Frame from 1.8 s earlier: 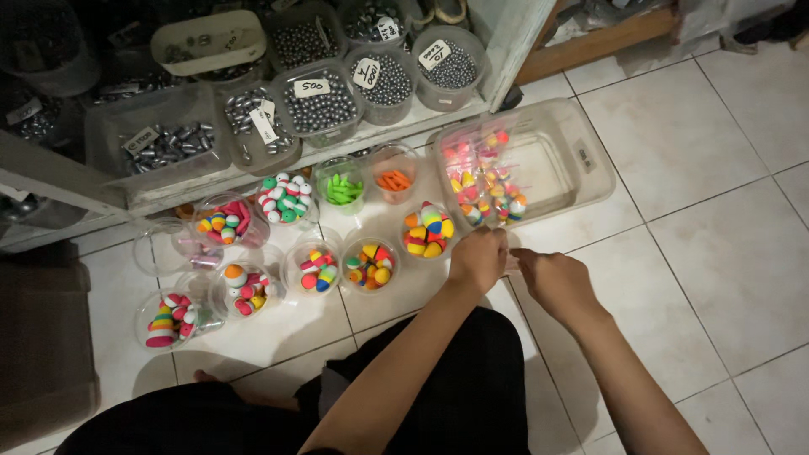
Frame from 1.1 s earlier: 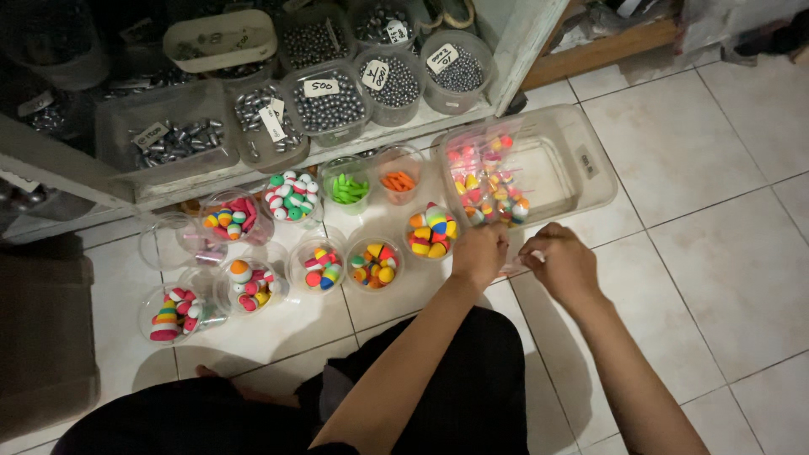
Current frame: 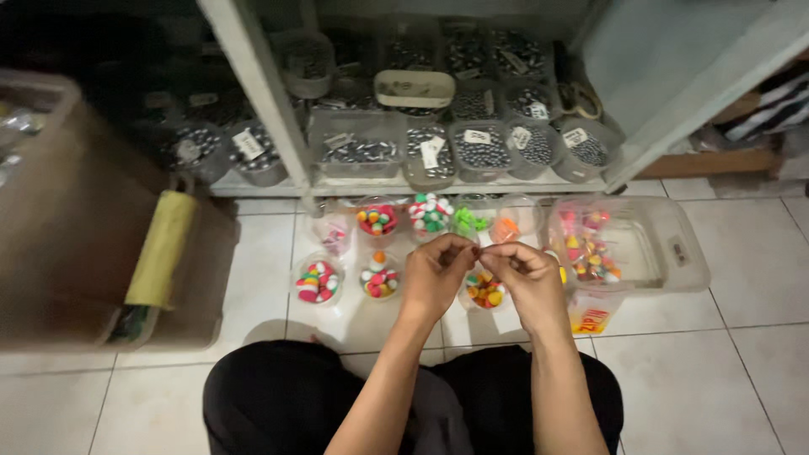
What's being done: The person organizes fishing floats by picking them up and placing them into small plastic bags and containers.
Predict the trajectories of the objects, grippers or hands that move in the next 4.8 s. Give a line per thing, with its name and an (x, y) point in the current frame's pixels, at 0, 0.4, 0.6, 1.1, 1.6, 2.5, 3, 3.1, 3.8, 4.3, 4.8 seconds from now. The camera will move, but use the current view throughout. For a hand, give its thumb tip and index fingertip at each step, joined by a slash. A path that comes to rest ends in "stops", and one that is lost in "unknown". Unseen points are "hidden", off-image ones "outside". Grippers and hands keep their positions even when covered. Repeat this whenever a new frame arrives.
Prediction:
small clear zip bag: (479, 254) (444, 278) (444, 273) (434, 266) (423, 261) (425, 265) (426, 267) (424, 264) (407, 271) stops
yellow and red float: hidden hidden hidden hidden hidden hidden hidden hidden hidden (483, 223) (409, 260)
left hand: (473, 250)/(477, 251) (433, 279)/(423, 286) (431, 280)/(419, 283) (448, 291)/(434, 238) (431, 264)/(421, 241) (440, 273)/(433, 233) (447, 271)/(433, 240) (444, 269)/(430, 240) (425, 271)/(410, 252) (429, 272)/(413, 252) (425, 268)/(410, 246)
right hand: (482, 258)/(485, 254) (459, 270)/(462, 272) (457, 254)/(461, 255) (443, 252)/(449, 246) (436, 268)/(417, 257) (436, 335)/(419, 293) (423, 293)/(413, 251) (411, 302)/(406, 263) (485, 280)/(495, 269) (496, 235)/(498, 195) (411, 268)/(413, 252)

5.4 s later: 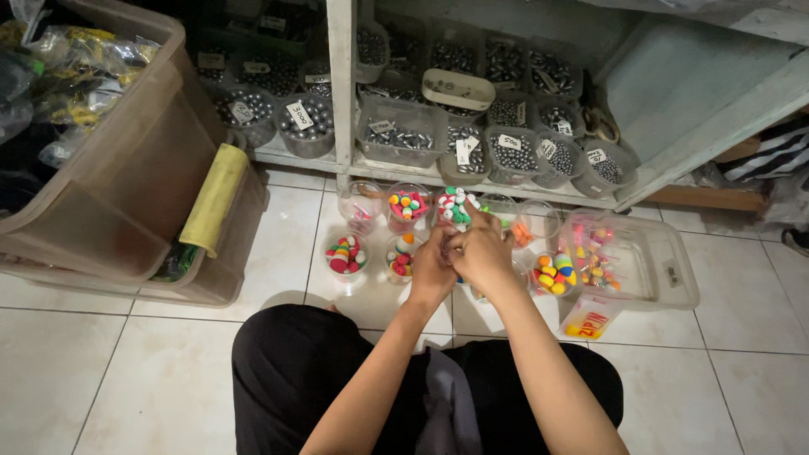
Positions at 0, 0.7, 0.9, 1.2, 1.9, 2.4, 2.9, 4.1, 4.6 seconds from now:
small clear zip bag: (450, 250) (453, 248) (454, 247) (454, 245) (459, 239) (450, 246) (445, 251) (460, 250) (469, 242)
yellow and red float: hidden hidden hidden hidden (475, 217) (457, 245) hidden (467, 260) (474, 260)
left hand: (459, 256)/(455, 234) (476, 250)/(457, 230) (478, 252)/(458, 230) (479, 253)/(458, 229) (478, 254)/(465, 223) (476, 256)/(463, 235) (472, 264)/(462, 240) (471, 256)/(456, 229) (478, 266)/(472, 252)
right hand: (452, 255)/(447, 254) (517, 290)/(523, 284) (518, 284)/(525, 278) (512, 291)/(525, 280) (482, 222)/(482, 212) (467, 246)/(467, 243) (461, 255)/(459, 256) (478, 246)/(476, 248) (500, 244)/(492, 234)

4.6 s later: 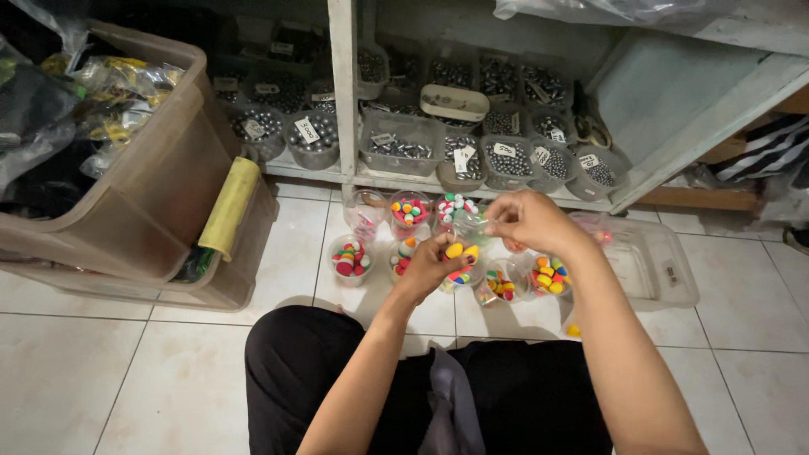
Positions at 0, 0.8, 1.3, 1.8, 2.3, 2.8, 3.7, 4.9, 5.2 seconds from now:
ZIP IN packet of plastic bags: (573, 325) (573, 325) (573, 325) (573, 325) (573, 325) (573, 325) (573, 325) (573, 325) (598, 313)
small clear zip bag: (465, 239) (451, 242) (467, 254) (472, 259) (474, 264) (482, 261) (615, 269) (606, 280) (606, 280)
yellow and red float: (454, 252) (438, 251) (459, 262) (465, 268) (466, 270) (471, 269) (606, 275) (595, 287) (595, 287)
yellow and red float: (470, 255) (453, 254) (470, 263) (474, 268) (479, 271) (487, 270) (618, 278) (608, 287) (608, 287)
left hand: (474, 262)/(468, 249) (443, 228)/(443, 221) (467, 239)/(466, 240) (470, 241)/(470, 243) (473, 242)/(473, 248) (471, 245)/(474, 246) (431, 239)/(432, 231) (432, 247)/(433, 239) (465, 262)/(474, 249)
right hand: (492, 238)/(485, 230) (474, 237)/(475, 233) (478, 240)/(478, 242) (481, 243)/(480, 243) (481, 243)/(483, 246) (499, 250)/(500, 251) (632, 273)/(626, 268) (620, 298)/(613, 297) (624, 306)/(623, 306)

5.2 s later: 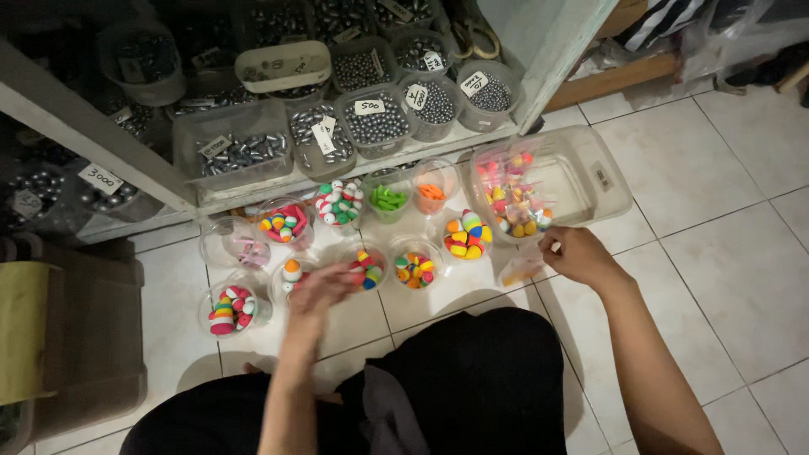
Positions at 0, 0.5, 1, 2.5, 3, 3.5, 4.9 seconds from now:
ZIP IN packet of plastic bags: (525, 263) (526, 280) (528, 286) (533, 262) (537, 258) (526, 262) (526, 262)
small clear zip bag: hidden hidden hidden (568, 250) (602, 224) (433, 281) (340, 294)
left hand: (339, 285)/(347, 263) (528, 287)/(522, 268) (522, 278)/(521, 273) (524, 265)/(526, 262) (548, 249)/(545, 218) (426, 302)/(425, 303) (365, 324)/(335, 268)
right hand: (543, 255)/(544, 252) (538, 294)/(533, 272) (555, 307)/(547, 298) (574, 249)/(573, 247) (608, 239)/(610, 239) (433, 307)/(438, 309) (344, 283)/(353, 274)

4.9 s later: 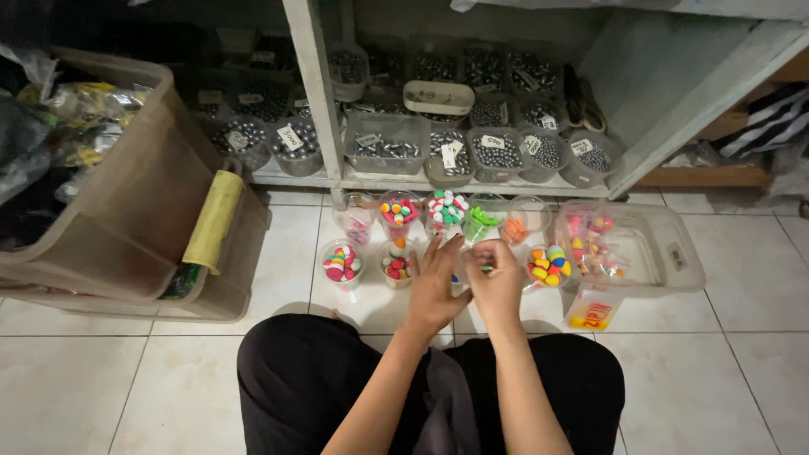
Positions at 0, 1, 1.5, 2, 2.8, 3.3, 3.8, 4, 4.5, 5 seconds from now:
small clear zip bag: (460, 263) (424, 264) (426, 268) (428, 285) (434, 287) (414, 251) (412, 232) (413, 228) (454, 261) (454, 275)
orange-tipped multicolored float: hidden hidden (493, 261) (430, 276) (417, 267) (410, 261) hidden hidden hidden hidden
red, yellow and blue striped float: hidden hidden hidden hidden hidden hidden hidden hidden (469, 240) (454, 269)
left hand: (470, 294)/(463, 241) (436, 268)/(430, 250) (438, 273)/(430, 258) (444, 291)/(437, 268) (440, 291)/(438, 271) (428, 255)/(416, 241) (426, 235)/(413, 228) (421, 234)/(413, 231) (462, 268)/(462, 253) (469, 280)/(469, 275)
right hand: (467, 254)/(475, 249) (494, 281)/(488, 275) (498, 270)/(497, 256) (434, 280)/(435, 271) (433, 295)/(434, 291) (503, 274)/(504, 268) (496, 279)/(495, 274) (497, 275)/(501, 266) (476, 253)/(474, 220) (461, 268)/(463, 258)

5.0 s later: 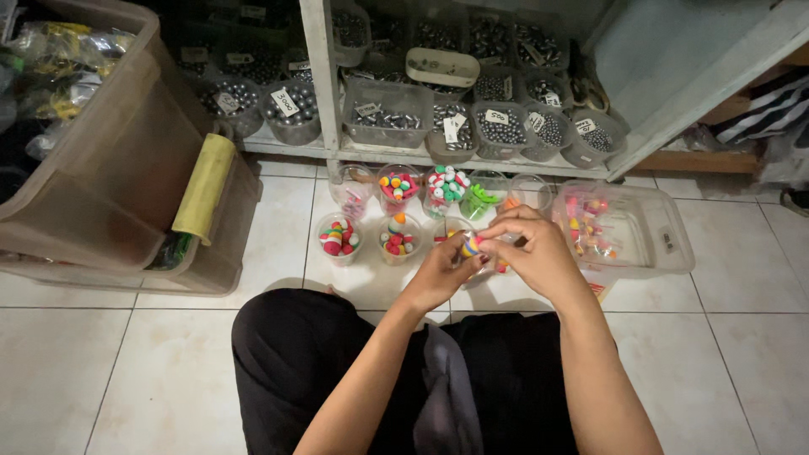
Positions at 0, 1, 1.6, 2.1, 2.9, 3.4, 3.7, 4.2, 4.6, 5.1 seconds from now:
small clear zip bag: (468, 254) (466, 269) (470, 266) (462, 254) (441, 239) (447, 240) (459, 248) (465, 257) (471, 264) (466, 268)
orange-tipped multicolored float: hidden (465, 288) (463, 288) (455, 273) (437, 253) hidden hidden hidden hidden (461, 287)
red, yellow and blue striped float: (470, 248) (466, 263) (477, 277) (466, 269) (449, 248) (452, 251) (465, 259) (470, 269) (471, 276) (471, 285)
orange, white and green float: hidden hidden hidden hidden hidden (516, 201) (490, 216) (477, 240) (480, 255) (476, 268)
left hand: (481, 260)/(481, 254) (482, 274)/(485, 269) (475, 275)/(487, 266) (464, 259)/(467, 260) (444, 243)/(455, 232) (453, 249)/(461, 238) (463, 258)/(473, 253) (479, 258)/(482, 253) (477, 259)/(481, 258) (478, 254)/(485, 252)
right hand: (478, 247)/(480, 237) (474, 268)/(473, 260) (479, 262)/(474, 257) (521, 227)/(515, 216) (494, 244)/(497, 243) (526, 209)/(527, 194) (493, 225)/(491, 208) (485, 249)/(483, 236) (493, 255)/(484, 253) (487, 256)/(480, 260)

